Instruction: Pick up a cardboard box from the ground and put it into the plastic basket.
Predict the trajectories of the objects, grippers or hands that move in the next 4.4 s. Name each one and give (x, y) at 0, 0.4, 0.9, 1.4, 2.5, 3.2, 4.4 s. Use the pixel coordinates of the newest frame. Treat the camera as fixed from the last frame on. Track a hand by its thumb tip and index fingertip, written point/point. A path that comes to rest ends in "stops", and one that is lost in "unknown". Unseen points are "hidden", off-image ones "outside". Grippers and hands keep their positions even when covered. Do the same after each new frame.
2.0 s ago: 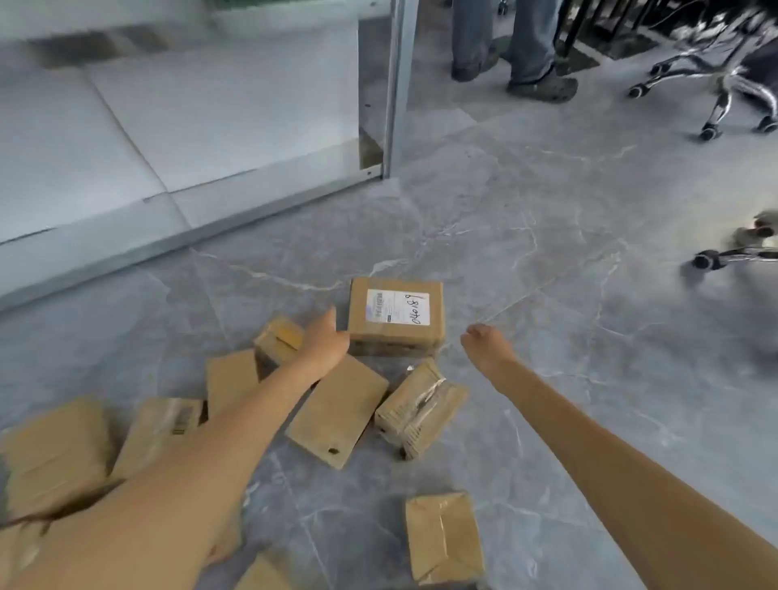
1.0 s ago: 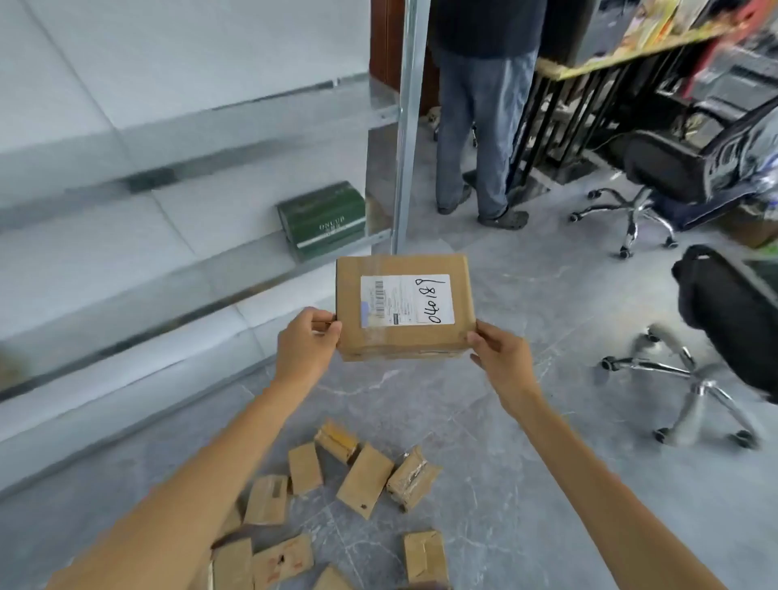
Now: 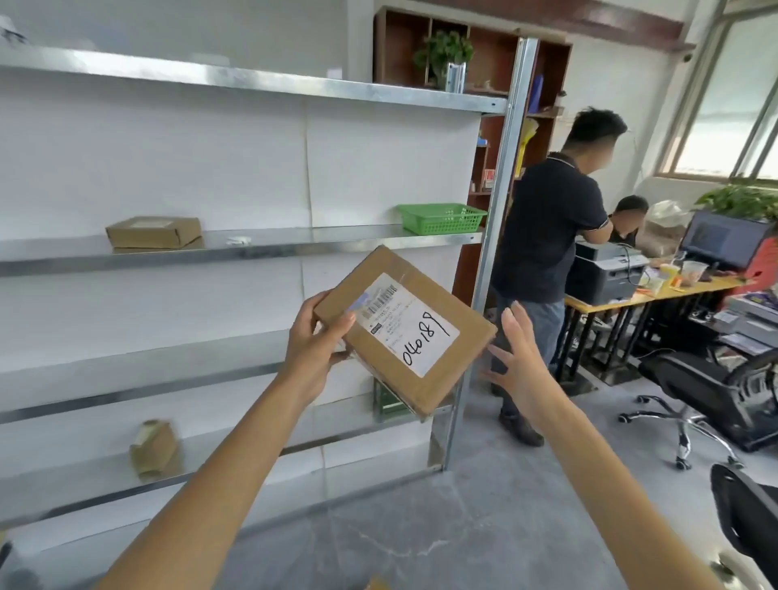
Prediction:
cardboard box labeled 040189: (405, 328) (381, 331) (354, 386) outside hidden hidden hidden
left hand: (355, 314)/(341, 295) (326, 276)/(312, 274) (303, 391)/(300, 367) outside unknown
right hand: (498, 305)/(507, 299) (421, 356)/(419, 327) (394, 396)/(390, 377) outside/(351, 583) unknown

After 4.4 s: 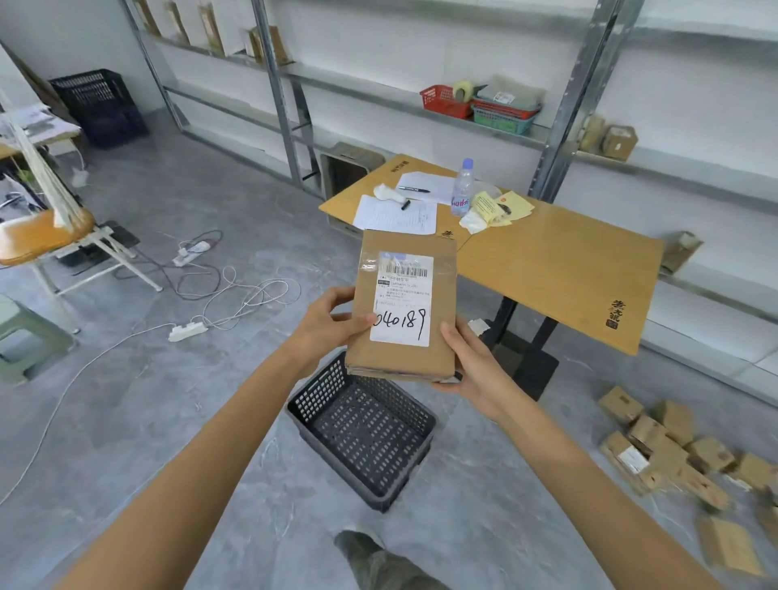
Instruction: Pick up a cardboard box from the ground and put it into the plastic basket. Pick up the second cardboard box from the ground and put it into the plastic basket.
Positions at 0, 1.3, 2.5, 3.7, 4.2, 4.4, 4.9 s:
cardboard box labeled 040189: (404, 304) (320, 286) (358, 403) (296, 271) hidden hidden hidden
left hand: (374, 315)/(363, 292) (308, 245)/(314, 238) (338, 402)/(338, 406) (421, 171)/(432, 173) (517, 148)/(539, 151) (576, 190)/(610, 183) outside
right hand: (437, 324)/(442, 310) (326, 290)/(345, 293) (364, 412)/(373, 407) (430, 201)/(435, 196) (565, 206)/(569, 198) (695, 278)/(696, 266) outside

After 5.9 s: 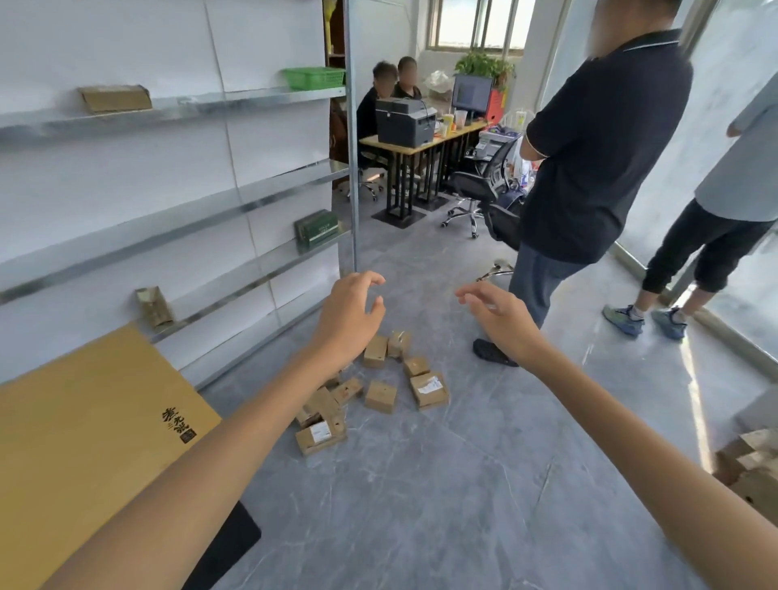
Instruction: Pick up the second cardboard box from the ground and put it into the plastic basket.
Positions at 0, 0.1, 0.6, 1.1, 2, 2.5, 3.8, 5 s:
cardboard box labeled 100291: (376, 350) (376, 350) (376, 350) (376, 350) (376, 350) (376, 350) (361, 211) (334, 129)
left hand: (379, 295)/(382, 279) (375, 285)/(378, 272) (380, 256)/(383, 248) (380, 232)/(381, 226) (355, 252)/(358, 254) (367, 344)/(369, 347) (334, 201)/(338, 209) (335, 125)/(312, 120)
right hand: (467, 295)/(455, 295) (455, 286)/(443, 286) (424, 253)/(416, 255) (424, 228)/(418, 234) (378, 238)/(377, 245) (382, 320)/(378, 321) (379, 193)/(379, 206) (339, 141)/(358, 137)

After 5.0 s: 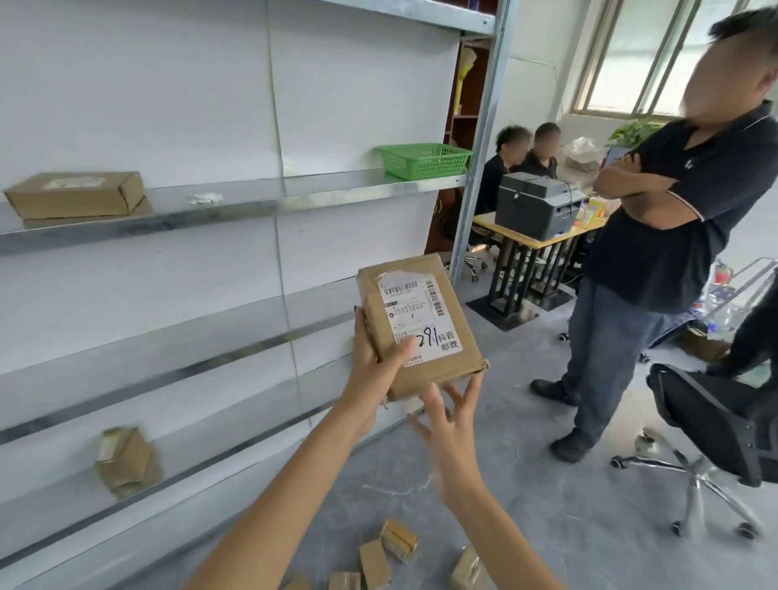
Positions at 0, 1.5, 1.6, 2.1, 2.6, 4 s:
cardboard box labeled 100291: (421, 325) outside outside hidden hidden hidden
left hand: (422, 335)/(374, 297) outside outside unknown
right hand: (421, 383)/(475, 353) outside/(253, 577) outside unknown

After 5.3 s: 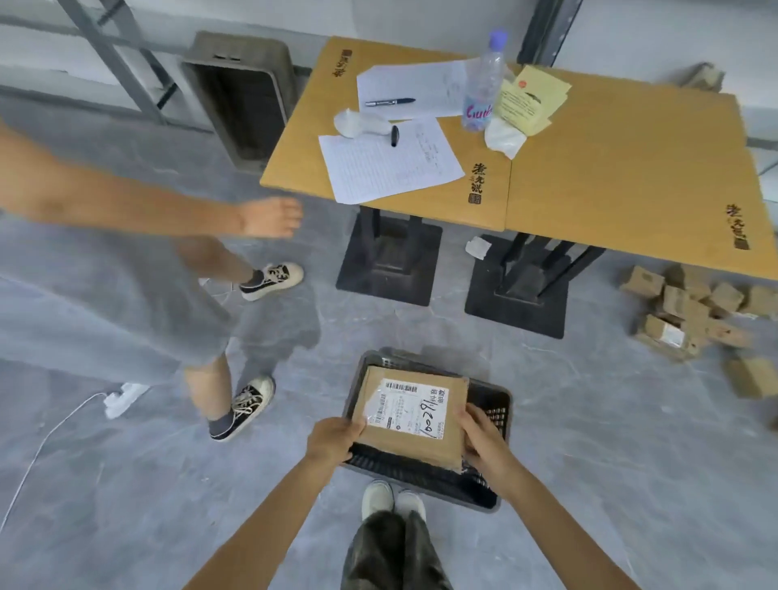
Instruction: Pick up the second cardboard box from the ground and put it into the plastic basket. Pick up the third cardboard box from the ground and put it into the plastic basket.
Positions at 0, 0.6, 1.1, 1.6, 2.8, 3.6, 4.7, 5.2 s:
cardboard box labeled 100291: (411, 416) (385, 437) (380, 429) (403, 431) hidden hidden hidden hidden
left hand: (365, 415)/(363, 433) (384, 446)/(381, 425) (372, 449)/(377, 423) (402, 418)/(404, 394) outside outside outside outside
right hand: (450, 411)/(452, 403) (396, 443)/(409, 432) (393, 432)/(408, 426) (431, 402)/(429, 402) unknown

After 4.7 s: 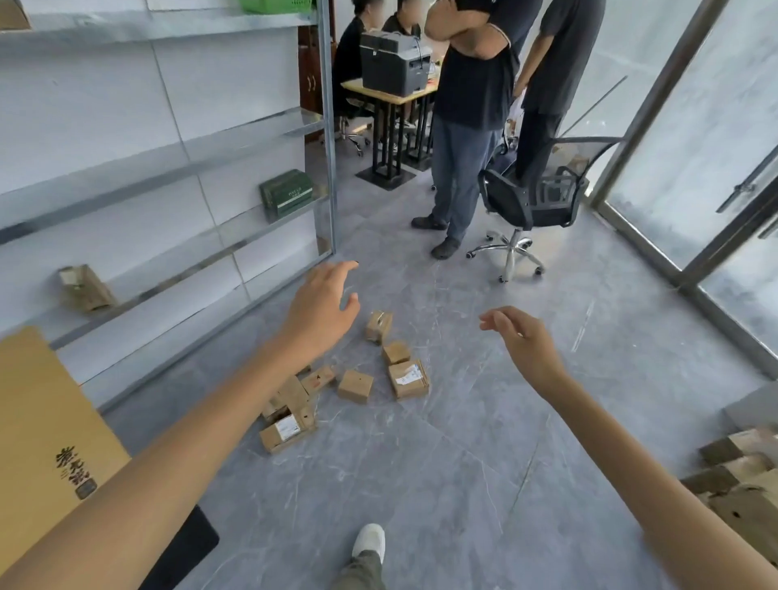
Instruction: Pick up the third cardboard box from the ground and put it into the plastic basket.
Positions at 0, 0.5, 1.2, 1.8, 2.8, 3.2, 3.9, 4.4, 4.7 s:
cardboard box with torn label marked 50: (408, 378) (408, 378) (408, 378) (408, 361) (365, 106) (310, 69) (272, 74) (265, 125) (288, 167)
left hand: (356, 291)/(354, 259) (395, 248)/(393, 240) (393, 345)/(388, 345) (395, 365)/(397, 361) (357, 120)/(336, 108) (313, 92)/(264, 73) (248, 82)/(222, 88) (267, 121)/(203, 90) (300, 164)/(224, 143)
right hand: (497, 315)/(479, 321) (486, 280)/(475, 283) (436, 340)/(433, 341) (421, 359)/(419, 355) (401, 103)/(402, 81) (343, 70)/(356, 43) (293, 59)/(288, 39) (292, 95)/(270, 74) (324, 126)/(286, 112)

